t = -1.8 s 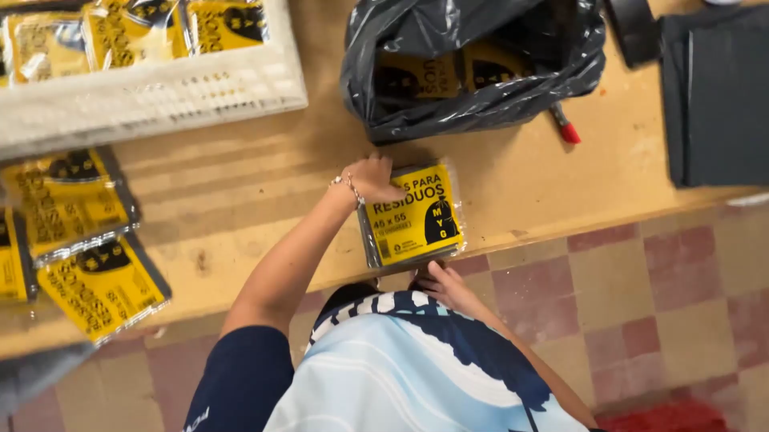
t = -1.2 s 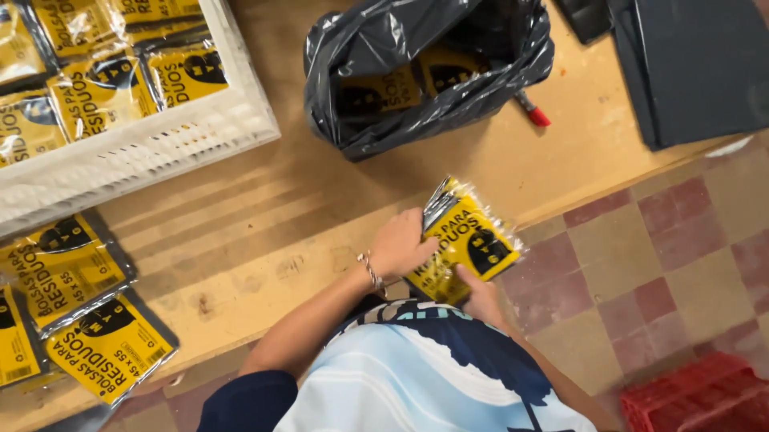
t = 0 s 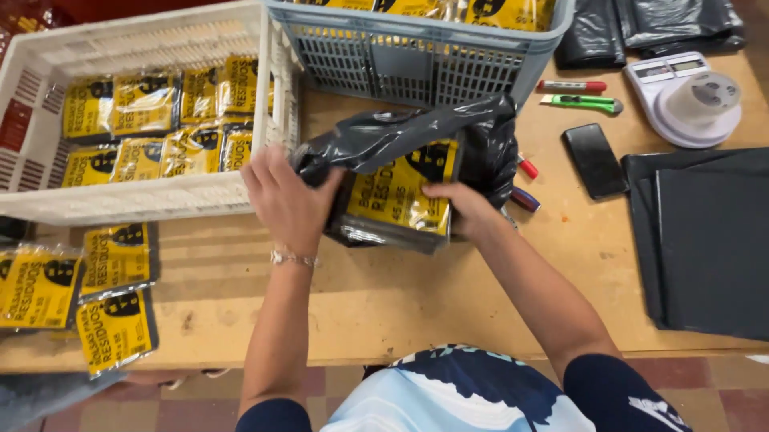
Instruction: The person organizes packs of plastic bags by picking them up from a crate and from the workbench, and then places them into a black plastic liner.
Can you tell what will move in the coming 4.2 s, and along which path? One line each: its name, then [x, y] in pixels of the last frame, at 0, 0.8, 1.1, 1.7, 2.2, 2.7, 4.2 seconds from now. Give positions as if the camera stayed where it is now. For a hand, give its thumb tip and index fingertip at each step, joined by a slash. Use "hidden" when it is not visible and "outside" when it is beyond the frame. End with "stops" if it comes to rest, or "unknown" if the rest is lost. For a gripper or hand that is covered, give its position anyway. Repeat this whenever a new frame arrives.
black plastic liner bag: [408, 156] [395, 157] [410, 144] [424, 172] stops
stack of yellow bag packs: [399, 192] [358, 166] [359, 161] [348, 167] hidden hidden hidden
stack of yellow bag packs: [244, 86] [244, 86] [244, 86] [244, 86] [244, 86] [263, 82] [240, 148]
left hand: [342, 158]/[283, 143] [285, 94]/[302, 98] [312, 68]/[322, 82] [217, 265]/[227, 259] [239, 109]/[233, 113] [257, 91]/[257, 90] [255, 157]/[265, 133]
right hand: [414, 182]/[417, 186] [347, 166]/[397, 139] [359, 177]/[394, 148] [354, 231]/[357, 231] [211, 193]/[235, 178] [198, 186]/[224, 179] [197, 175]/[224, 170]

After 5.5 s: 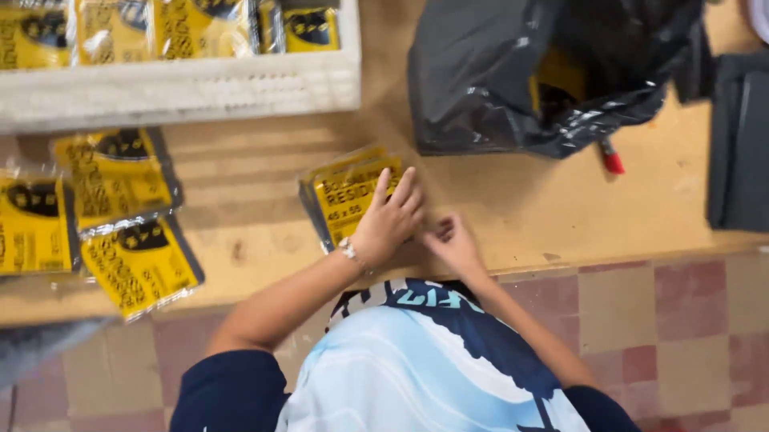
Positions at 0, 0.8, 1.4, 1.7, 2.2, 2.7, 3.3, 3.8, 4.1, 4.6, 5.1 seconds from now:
stack of yellow bag packs: [354, 198] [366, 208] [364, 211] [364, 211] [364, 211] [356, 213] [359, 213] [363, 215] [369, 216] [372, 229] [372, 229]
stack of yellow bag packs: hidden hidden [489, 239] [513, 219] stops
left hand: [409, 219]/[420, 204] [340, 206]/[324, 207] [456, 239]/[446, 230] [481, 221]/[460, 203] [406, 237]/[396, 227] [337, 223]/[321, 232] [337, 224]/[315, 224] [348, 213]/[330, 218] [344, 206]/[320, 204] [387, 229]/[374, 215] [457, 213]/[447, 209]
right hand: [424, 235]/[440, 221] [390, 192]/[402, 171] [521, 232]/[538, 226] [540, 209]/[557, 208] [470, 245]/[466, 209] [398, 204]/[402, 181] [404, 205]/[411, 196] [397, 208]/[403, 199] [399, 212]/[405, 202] [434, 217]/[439, 207] [550, 221]/[559, 213]

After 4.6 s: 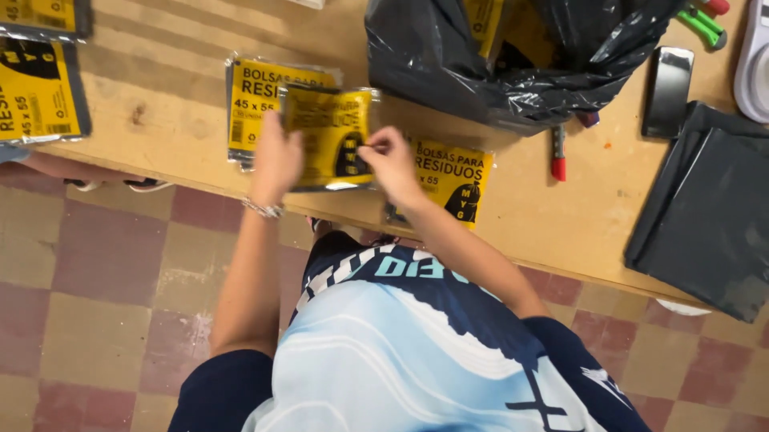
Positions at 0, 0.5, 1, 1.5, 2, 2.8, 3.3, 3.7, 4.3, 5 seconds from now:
stack of yellow bag packs: [262, 110] [262, 110] [283, 115] [276, 115] [276, 115] [294, 119] [280, 114] [280, 114] [296, 128] [262, 137]
stack of yellow bag packs: [447, 184] [438, 180] [429, 181] [429, 181] [443, 184] [422, 172] [422, 172] [434, 184] [430, 179] [430, 179]
left hand: [301, 138]/[293, 120] [386, 157]/[378, 149] [261, 123]/[238, 119] [265, 132]/[254, 116] [411, 179]/[402, 171] [262, 131]/[241, 120] [274, 139]/[271, 125] [408, 179]/[393, 169] [267, 136]/[254, 136] [236, 148]/[232, 146]
right hand: [360, 150]/[368, 143] [475, 199]/[485, 191] [312, 144]/[329, 112] [323, 138]/[345, 104] [463, 196]/[476, 190] [319, 131]/[336, 102] [322, 127]/[356, 91] [466, 191]/[489, 170] [236, 36]/[222, 3] outside

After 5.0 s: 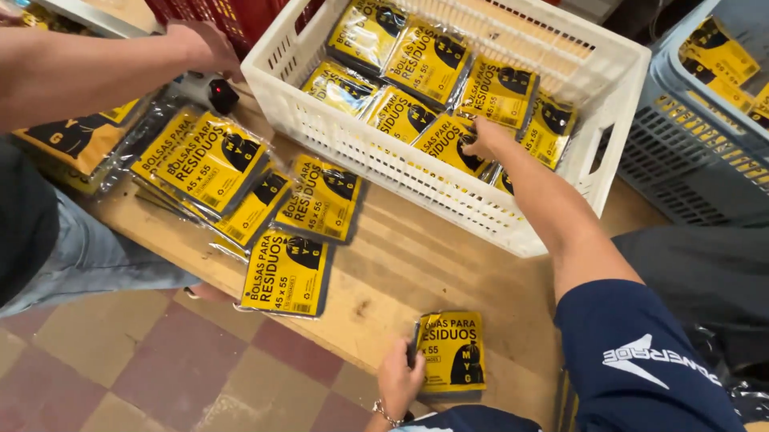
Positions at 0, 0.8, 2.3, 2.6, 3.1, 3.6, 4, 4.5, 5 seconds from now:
black plastic liner bag: [709, 294] [709, 294] [709, 294] [709, 294] [709, 294] [709, 294] [709, 294] [709, 294] [682, 293]
stack of yellow bag packs: [449, 353] [429, 333] hidden hidden hidden hidden hidden hidden hidden
stack of yellow bag packs: outside outside outside outside [590, 430] outside outside [762, 351] [763, 350]
small bunch of yellow bag packs: [454, 146] [455, 316] hidden hidden hidden hidden hidden hidden hidden
left hand: [420, 354]/[416, 349] [394, 319]/[402, 321] outside/[573, 408] outside/[576, 409] [609, 410]/[578, 370] outside outside [763, 358]/[697, 322] outside/[690, 430]
right hand: [464, 152]/[472, 139] [474, 324]/[482, 301] outside outside outside outside outside/[767, 427] outside/[753, 346] outside/[755, 340]

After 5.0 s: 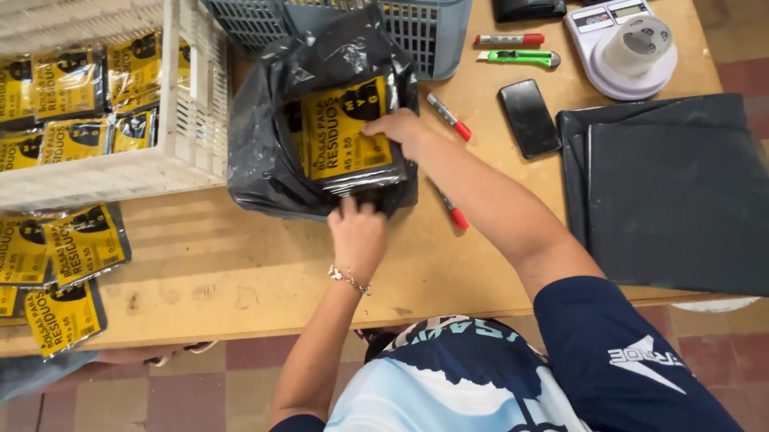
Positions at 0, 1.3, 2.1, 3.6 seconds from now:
black plastic liner bag: [322, 126] [315, 76] [316, 105] [239, 142]
stack of yellow bag packs: [348, 134] [293, 153] [286, 142] hidden
left hand: [378, 224]/[377, 228] [354, 147]/[341, 126] [288, 205]/[223, 189] outside
right hand: [345, 135]/[371, 127] outside [408, 157]/[403, 106] [103, 83]/[148, 75]

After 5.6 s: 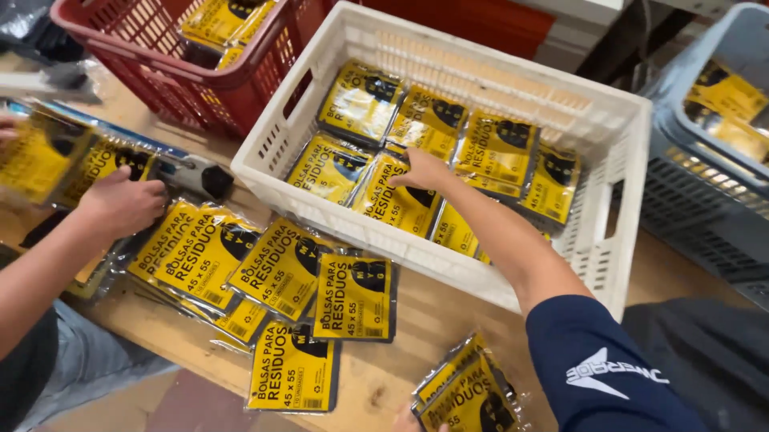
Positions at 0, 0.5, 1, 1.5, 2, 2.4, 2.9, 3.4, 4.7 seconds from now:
bunch of yellow bag packs: [469, 394] [469, 394] [468, 375] stops
stack of yellow bag packs: [399, 196] [401, 193] [469, 205] outside outside outside outside outside outside
left hand: [122, 202]/[146, 177] [154, 231]/[169, 221] [449, 382]/[428, 372] outside/[489, 431] outside outside outside outside outside/[515, 428]
right hand: [388, 187]/[406, 154] [395, 198]/[398, 169] [498, 223]/[518, 189] outside outside outside outside outside outside

